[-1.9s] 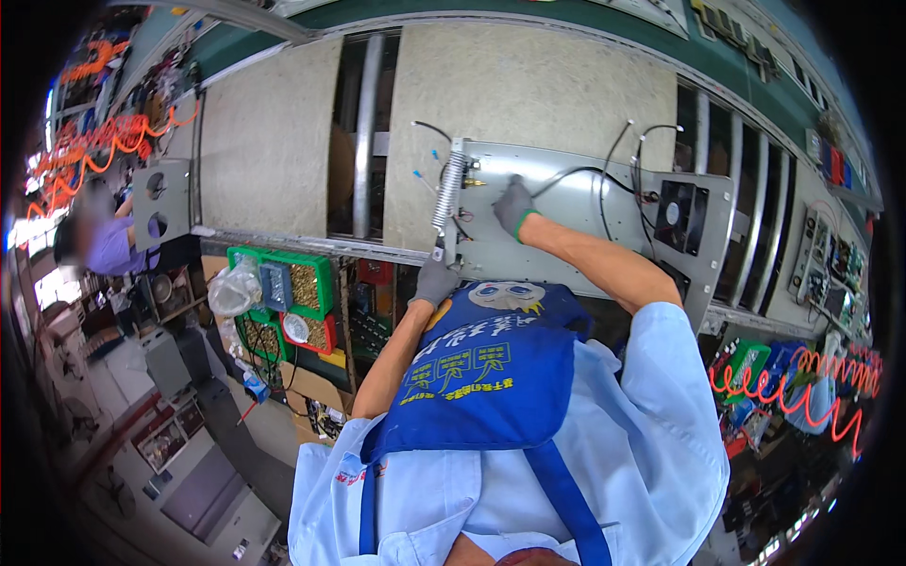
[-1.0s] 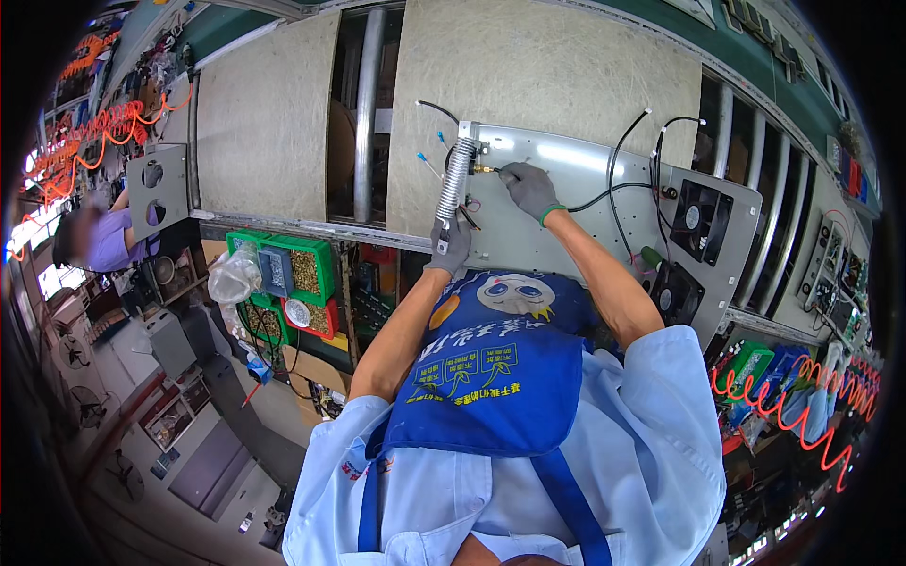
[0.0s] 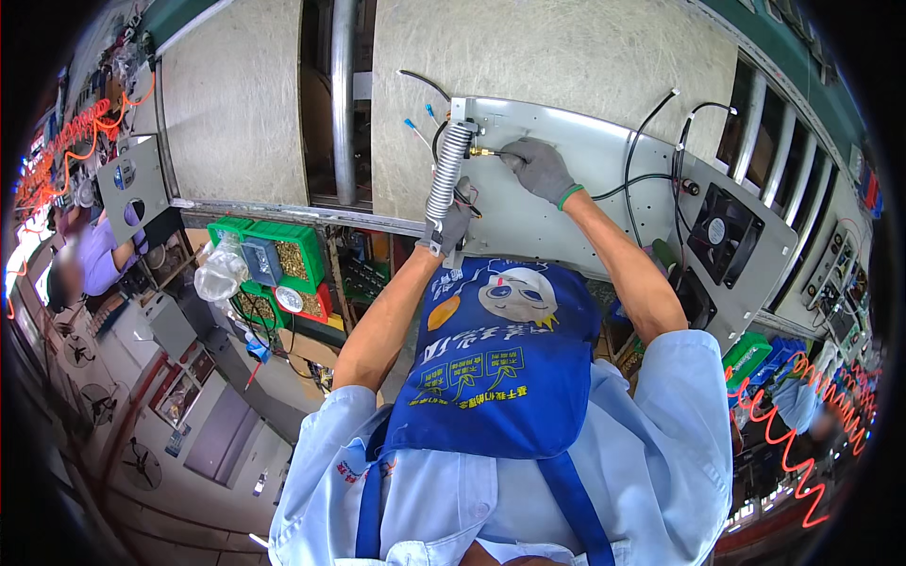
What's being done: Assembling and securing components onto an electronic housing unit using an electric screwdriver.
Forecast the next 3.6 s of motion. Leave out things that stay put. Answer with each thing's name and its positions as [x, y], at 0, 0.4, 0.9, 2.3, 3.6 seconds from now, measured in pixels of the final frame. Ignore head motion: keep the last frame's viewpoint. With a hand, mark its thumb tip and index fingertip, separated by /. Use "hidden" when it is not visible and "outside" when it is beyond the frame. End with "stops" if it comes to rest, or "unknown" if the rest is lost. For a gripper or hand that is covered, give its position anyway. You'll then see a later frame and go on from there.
left hand: [468, 192]/[464, 182] [468, 194]/[466, 183] [472, 196]/[469, 188] [475, 198]/[468, 187] [472, 192]/[470, 200]

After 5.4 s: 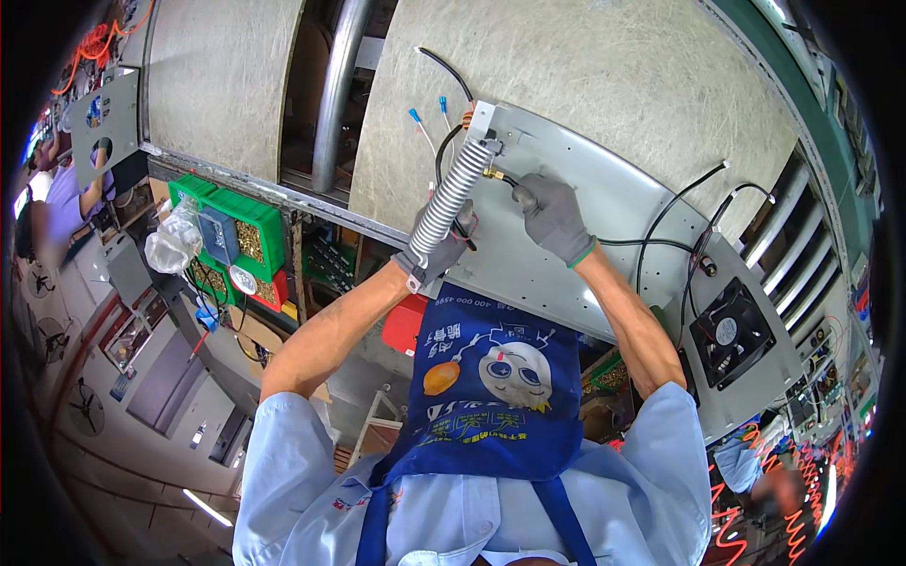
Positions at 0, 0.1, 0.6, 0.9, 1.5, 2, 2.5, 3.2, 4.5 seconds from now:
black rubber hose: [606, 242] [607, 242] [611, 246] [578, 232] [668, 256] [634, 251] [647, 249] [627, 251] [627, 251]
yellow and black pliers: hidden hidden hidden hidden hidden hidden hidden [688, 435] outside
left hand: [469, 218]/[465, 201] [470, 210]/[464, 209] [468, 209]/[462, 201] [468, 196]/[466, 183] [515, 188]/[517, 172] [514, 189]/[518, 174] [484, 165]/[487, 155] [412, 220]/[398, 196] [567, 201]/[562, 190]
right hand: [522, 185]/[525, 191] [522, 184]/[523, 190] [515, 174]/[514, 178] [496, 166]/[505, 179] [545, 166]/[551, 162] [547, 166]/[552, 160] [537, 171]/[545, 159] [663, 428]/[679, 433] outside

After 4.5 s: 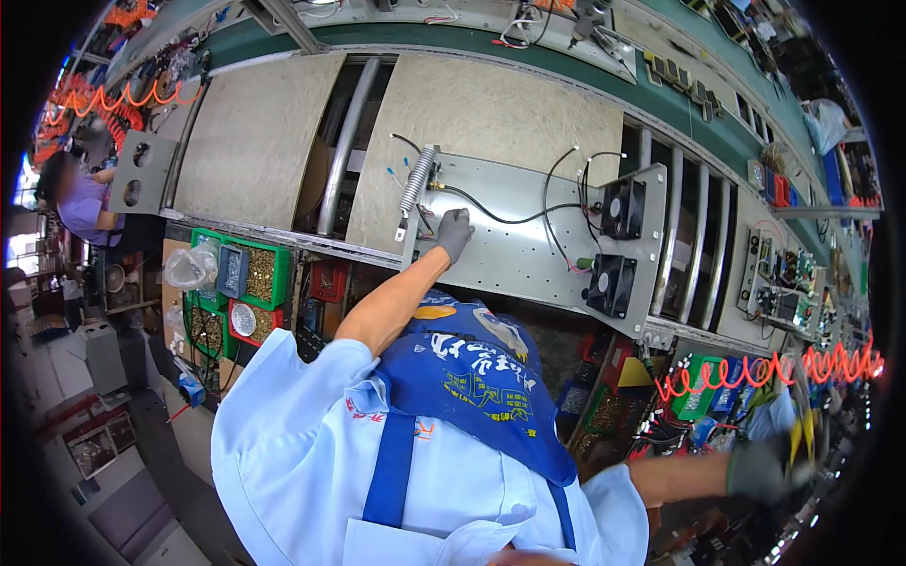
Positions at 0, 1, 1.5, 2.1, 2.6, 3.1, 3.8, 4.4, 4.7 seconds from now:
black rubber hose: [510, 222] [517, 228] [520, 229] [519, 227] [544, 217] [536, 222] [524, 221] [543, 215] [524, 229]
yellow and black pliers: [803, 436] [476, 151] [473, 157] [471, 158] [452, 168] [451, 182] [438, 193] [454, 171] [466, 151]
left hand: [467, 214]/[466, 215] [466, 199]/[470, 195] [467, 202]/[473, 195] [466, 197]/[471, 192] [466, 202]/[471, 200] [469, 201]/[472, 198] [457, 199]/[461, 199] [466, 198]/[472, 196] [472, 197]/[477, 195]
right hand: [817, 425]/[825, 422] [478, 127]/[474, 112] [473, 135]/[473, 125] [467, 134]/[469, 127] [450, 166]/[457, 147] [456, 187]/[458, 171] [444, 185]/[446, 168] [449, 170]/[455, 152] [462, 130]/[465, 122]

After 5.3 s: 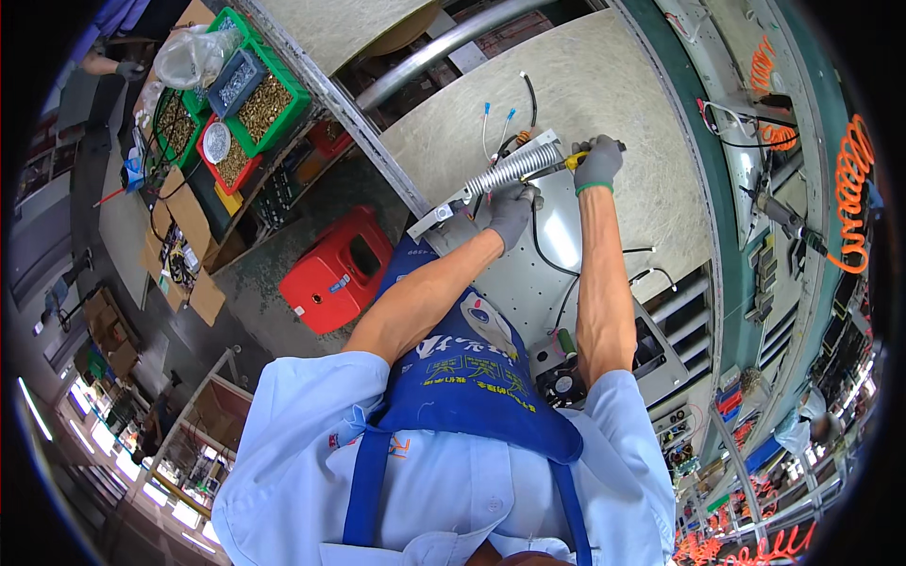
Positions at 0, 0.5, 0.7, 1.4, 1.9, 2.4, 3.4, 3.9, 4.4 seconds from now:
yellow and black pliers: [572, 161] [565, 154] [553, 181] [530, 203] [540, 185] [552, 173] [565, 158] [563, 162] [558, 171]
left hand: [532, 190]/[538, 192] [531, 190]/[537, 194] [527, 195]/[533, 195] [527, 190]/[532, 194] [518, 192]/[523, 191] [525, 189]/[530, 195] [529, 192]/[533, 195] [529, 188]/[531, 189] [519, 185]/[519, 185]
right hand: [595, 141]/[595, 141] [589, 130]/[587, 130] [570, 165]/[578, 161] [546, 195]/[565, 190] [561, 178]/[570, 172] [572, 155]/[578, 151] [589, 133]/[588, 134] [587, 140]/[590, 138] [580, 155]/[588, 153]

